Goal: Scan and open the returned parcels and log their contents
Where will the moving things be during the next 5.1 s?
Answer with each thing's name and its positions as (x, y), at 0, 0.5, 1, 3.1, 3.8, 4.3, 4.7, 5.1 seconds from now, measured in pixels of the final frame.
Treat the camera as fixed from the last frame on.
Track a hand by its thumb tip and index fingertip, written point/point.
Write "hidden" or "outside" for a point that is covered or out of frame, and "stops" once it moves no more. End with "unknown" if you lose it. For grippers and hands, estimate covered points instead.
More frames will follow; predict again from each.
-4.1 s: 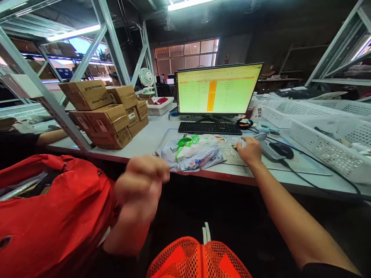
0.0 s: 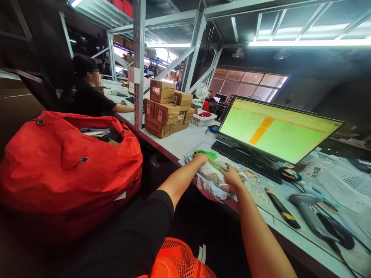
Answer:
white and green plastic mailer bag: (211, 176) (214, 179) (220, 179) hidden hidden hidden hidden hidden
beige oval pads with clear backing: hidden (217, 165) (215, 172) hidden (212, 161) (224, 164) (224, 166) (225, 184)
left hand: (211, 163)/(205, 158) (217, 171)/(222, 166) (212, 179)/(215, 173) unknown

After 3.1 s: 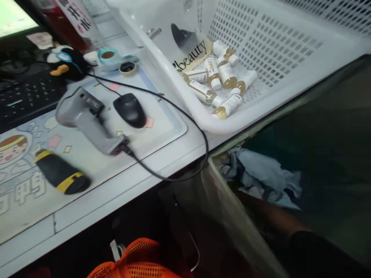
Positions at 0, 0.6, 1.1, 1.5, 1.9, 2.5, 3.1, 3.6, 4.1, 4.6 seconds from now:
black computer mouse: (130, 110) (130, 110) (130, 110) (130, 110) (130, 110) (130, 110) (130, 110) (125, 108) (141, 98) (136, 101)

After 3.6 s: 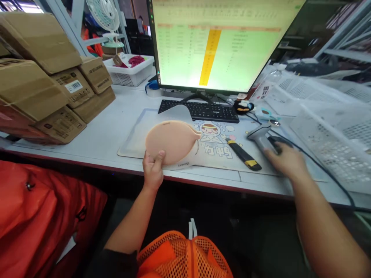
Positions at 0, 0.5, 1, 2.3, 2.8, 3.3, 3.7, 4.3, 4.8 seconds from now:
beige oval pads with clear backing: (171, 141) (183, 150) stops
black computer mouse: (281, 144) (291, 143) (284, 143) stops
left hand: (162, 150)/(154, 139) (172, 137)/(166, 141) (177, 111)/(174, 105) (179, 114)/(177, 107) stops
right hand: (270, 141)/(280, 138) (293, 140)/(297, 136) (281, 143)/(278, 139) (278, 144)/(279, 137) (278, 142)/(284, 138) stops

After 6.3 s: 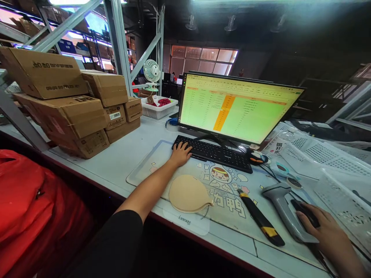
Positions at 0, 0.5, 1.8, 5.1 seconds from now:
beige oval pads with clear backing: (189, 194) (189, 194) (270, 249) hidden
black computer mouse: (306, 213) (307, 213) outside hidden
left hand: (190, 153)/(192, 148) (193, 162)/(190, 155) (213, 179)/(210, 174) unknown
right hand: (299, 214)/(298, 205) (298, 212)/(300, 204) outside (189, 210)/(191, 202)

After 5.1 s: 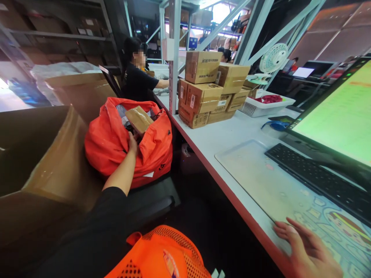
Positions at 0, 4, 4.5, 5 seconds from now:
right hand: (286, 223)/(285, 219) outside (368, 229)/outside outside

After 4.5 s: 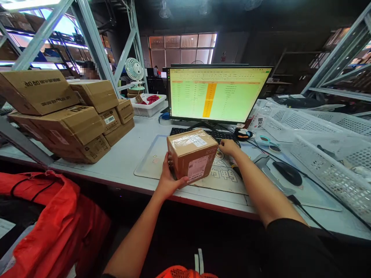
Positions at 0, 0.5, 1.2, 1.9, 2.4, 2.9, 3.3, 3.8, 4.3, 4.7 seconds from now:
black and yellow utility knife: (238, 171) (238, 171) (230, 165) (233, 185) (239, 195) (257, 201) (257, 201) (226, 175) (221, 189) (229, 161)
taped cardboard box with beauty logo: (192, 156) (193, 156) (178, 168) (181, 171) (183, 173) (182, 168) (176, 169) (174, 164) (177, 167) (179, 168)
right hand: (217, 147)/(220, 148) (223, 150)/(224, 150) (219, 150)/(215, 153) (216, 164)/(218, 172) (223, 175)/(230, 186) (240, 179)/(237, 181) (236, 187)/(236, 184) (210, 165)/(207, 152) (205, 176)/(201, 161) (220, 162)/(217, 148)

